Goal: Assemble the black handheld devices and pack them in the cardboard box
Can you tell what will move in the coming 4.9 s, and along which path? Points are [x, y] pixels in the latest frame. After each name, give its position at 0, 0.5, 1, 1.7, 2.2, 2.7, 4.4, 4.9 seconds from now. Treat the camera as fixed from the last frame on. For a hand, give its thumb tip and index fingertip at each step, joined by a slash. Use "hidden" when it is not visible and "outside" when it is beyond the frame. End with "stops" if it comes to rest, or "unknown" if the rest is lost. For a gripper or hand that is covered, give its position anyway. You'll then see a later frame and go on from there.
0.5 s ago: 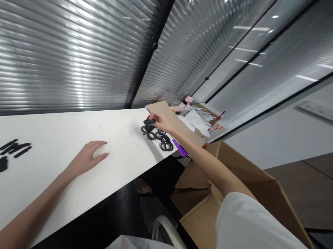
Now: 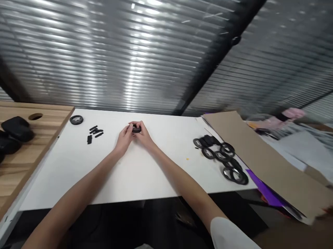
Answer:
black handheld device body: hidden hidden hidden outside outside outside hidden [126, 139]
left hand: [134, 121]/[136, 127] [135, 123]/[137, 128] [136, 124]/[138, 129] [137, 124]/[131, 124] [134, 125]/[133, 126] [141, 132]/[132, 123] unknown
right hand: [131, 130]/[137, 128] [136, 131]/[136, 122] [137, 133]/[132, 126] [135, 130]/[135, 127] [135, 131]/[134, 126] [134, 131]/[138, 127] [140, 123]/[132, 127] [136, 125]/[130, 129]

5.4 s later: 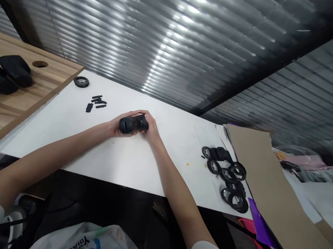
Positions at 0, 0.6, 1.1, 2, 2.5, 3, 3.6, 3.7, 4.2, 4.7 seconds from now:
black ring cap: [145, 122] [143, 122] [144, 122] [148, 125] [151, 130] stops
black handheld device body: [132, 124] [131, 126] [131, 124] [135, 130] [138, 137] [139, 134] [135, 133] stops
left hand: [142, 111]/[141, 124] [139, 115]/[139, 119] [140, 115]/[140, 121] [144, 119]/[147, 119] [150, 124]/[150, 119] [149, 118]/[145, 124] [145, 114]/[144, 127] [145, 114]/[143, 128] [146, 118]/[149, 123] [144, 119]/[149, 122]
right hand: [145, 112]/[135, 113] [148, 113]/[139, 115] [147, 113]/[137, 115] [151, 109]/[140, 113] [141, 114]/[136, 113] [147, 119]/[140, 111] [143, 112]/[143, 122] [143, 110]/[141, 123] [146, 112]/[142, 120] [146, 112]/[144, 121]

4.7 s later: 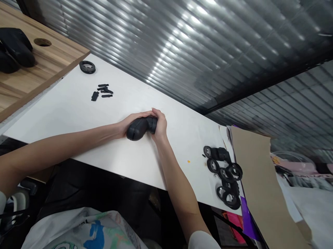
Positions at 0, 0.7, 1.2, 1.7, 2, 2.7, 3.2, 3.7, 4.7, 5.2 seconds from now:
black ring cap: [155, 125] [154, 123] [157, 123] [154, 126] [154, 126] [155, 125] [156, 109] [153, 103] [151, 106] [151, 106]
black handheld device body: [139, 127] [139, 128] [140, 129] [138, 131] [137, 131] [138, 130] [140, 111] [136, 108] stops
left hand: [150, 113]/[155, 116] [150, 111]/[152, 115] [155, 114]/[149, 119] [153, 117]/[148, 127] [152, 116]/[147, 129] [152, 115]/[151, 124] [152, 109]/[147, 103] [149, 98]/[143, 101] [143, 88]/[141, 105] [141, 91]/[140, 104]
right hand: [153, 106]/[149, 115] [158, 105]/[144, 110] [157, 99]/[143, 112] [157, 105]/[143, 114] [158, 107]/[143, 115] [159, 105]/[143, 113] [162, 101]/[150, 109] [148, 107]/[152, 98] [149, 104]/[148, 104] [150, 103]/[149, 105]

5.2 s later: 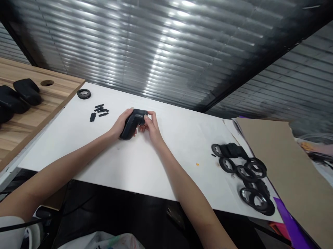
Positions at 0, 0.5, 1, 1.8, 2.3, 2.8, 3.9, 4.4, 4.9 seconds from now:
black ring cap: [146, 116] [146, 116] [146, 116] [146, 116] [146, 116] [146, 116] [139, 106] stops
left hand: [134, 105]/[136, 117] [137, 102]/[137, 116] [137, 102]/[138, 116] [137, 102]/[137, 117] [137, 103]/[137, 117] [138, 104]/[137, 117] [130, 101]/[141, 113] [130, 102]/[138, 108] [132, 104]/[137, 106]
right hand: [143, 114]/[144, 116] [144, 114]/[145, 116] [143, 113]/[144, 116] [143, 113]/[144, 115] [144, 113]/[144, 115] [144, 113]/[144, 115] [123, 134]/[134, 108] [130, 129]/[134, 109] [132, 128]/[134, 107]

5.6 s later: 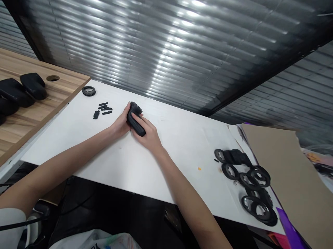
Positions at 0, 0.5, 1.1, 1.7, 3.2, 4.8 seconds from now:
black ring cap: [139, 109] [140, 111] [138, 109] [132, 105] [135, 108] [141, 110]
black handheld device body: [135, 119] [135, 120] [134, 120] [129, 114] [132, 118] [137, 123]
black handle cover: hidden hidden [143, 128] [148, 122] [154, 118] [144, 126]
left hand: [131, 99]/[141, 108] [131, 101]/[142, 111] [129, 100]/[140, 112] [120, 97]/[135, 104] [125, 98]/[137, 108] [136, 103]/[138, 110]
right hand: [133, 128]/[129, 114] [133, 129]/[128, 116] [131, 127]/[130, 118] [134, 126]/[137, 113] [158, 113]/[154, 108] [140, 119]/[140, 117]

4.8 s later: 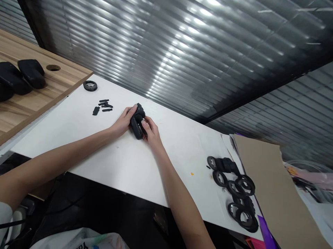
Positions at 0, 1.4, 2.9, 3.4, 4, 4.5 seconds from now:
black handheld device body: [136, 122] [138, 125] [135, 123] [132, 122] [128, 121] [133, 120]
black handle cover: [143, 127] [146, 129] [145, 129] [139, 127] [132, 125] [140, 124]
left hand: [137, 102]/[138, 110] [142, 108]/[140, 113] [145, 115]/[139, 111] unknown
right hand: [140, 120]/[139, 118] [144, 120]/[142, 115] [142, 120]/[142, 115] [152, 114]/[143, 112] [127, 137]/[130, 121] [128, 134]/[137, 117]

